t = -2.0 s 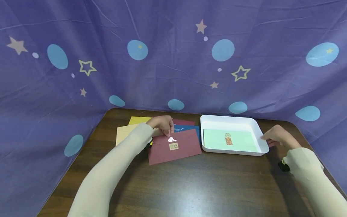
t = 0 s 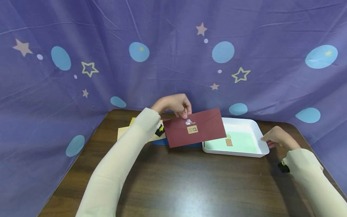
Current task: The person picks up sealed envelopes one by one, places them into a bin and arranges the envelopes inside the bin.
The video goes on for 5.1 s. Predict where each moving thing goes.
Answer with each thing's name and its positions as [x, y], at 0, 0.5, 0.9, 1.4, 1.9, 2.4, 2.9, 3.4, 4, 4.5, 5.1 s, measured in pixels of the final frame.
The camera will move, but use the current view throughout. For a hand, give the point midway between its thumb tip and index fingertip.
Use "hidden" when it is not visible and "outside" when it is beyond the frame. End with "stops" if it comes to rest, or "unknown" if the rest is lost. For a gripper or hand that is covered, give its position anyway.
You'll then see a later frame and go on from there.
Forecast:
dark red envelope with stamp: [194, 128] [220, 119] [230, 117] [237, 120] [235, 127] [234, 133] [233, 136] [232, 136] [231, 135] [230, 136] [231, 139]
left hand: [183, 117] [204, 109] [213, 108] [221, 112] [223, 117] [223, 121] [224, 124] [226, 125] [223, 123] [221, 123] [221, 121]

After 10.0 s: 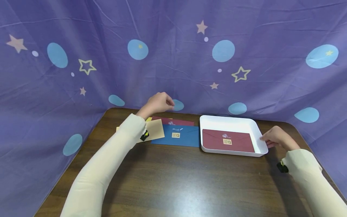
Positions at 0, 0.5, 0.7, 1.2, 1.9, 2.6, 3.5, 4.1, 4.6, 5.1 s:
cream envelope: [151, 131] [151, 131] [151, 131] [151, 131] [151, 131] [151, 131] [141, 131] stops
left hand: [171, 108] [158, 111] [153, 113] [141, 117] [133, 121] [130, 123] [128, 128] stops

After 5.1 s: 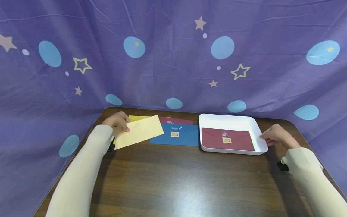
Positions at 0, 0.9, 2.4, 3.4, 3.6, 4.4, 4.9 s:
cream envelope: [138, 132] [138, 134] [150, 128] [179, 115] [187, 113] [211, 113] [227, 115]
left hand: [123, 128] [123, 128] [133, 121] [159, 111] [167, 109] [189, 108] [204, 109]

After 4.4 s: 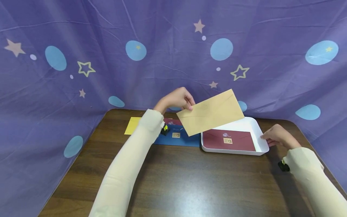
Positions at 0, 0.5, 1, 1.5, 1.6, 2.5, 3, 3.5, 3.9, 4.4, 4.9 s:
cream envelope: [211, 113] [226, 115] [231, 121] [232, 127] [231, 129] [231, 133] [230, 135] stops
left hand: [189, 108] [204, 109] [210, 114] [214, 118] [214, 119] [215, 123] [215, 124] [218, 123] [218, 124] [216, 123] [215, 121]

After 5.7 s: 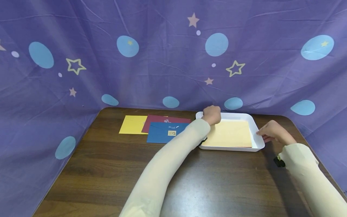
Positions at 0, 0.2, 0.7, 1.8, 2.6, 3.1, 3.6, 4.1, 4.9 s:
left hand: [213, 117] [213, 117] [213, 118] [213, 124] [205, 122] [191, 113] [174, 113] [162, 116] [154, 122]

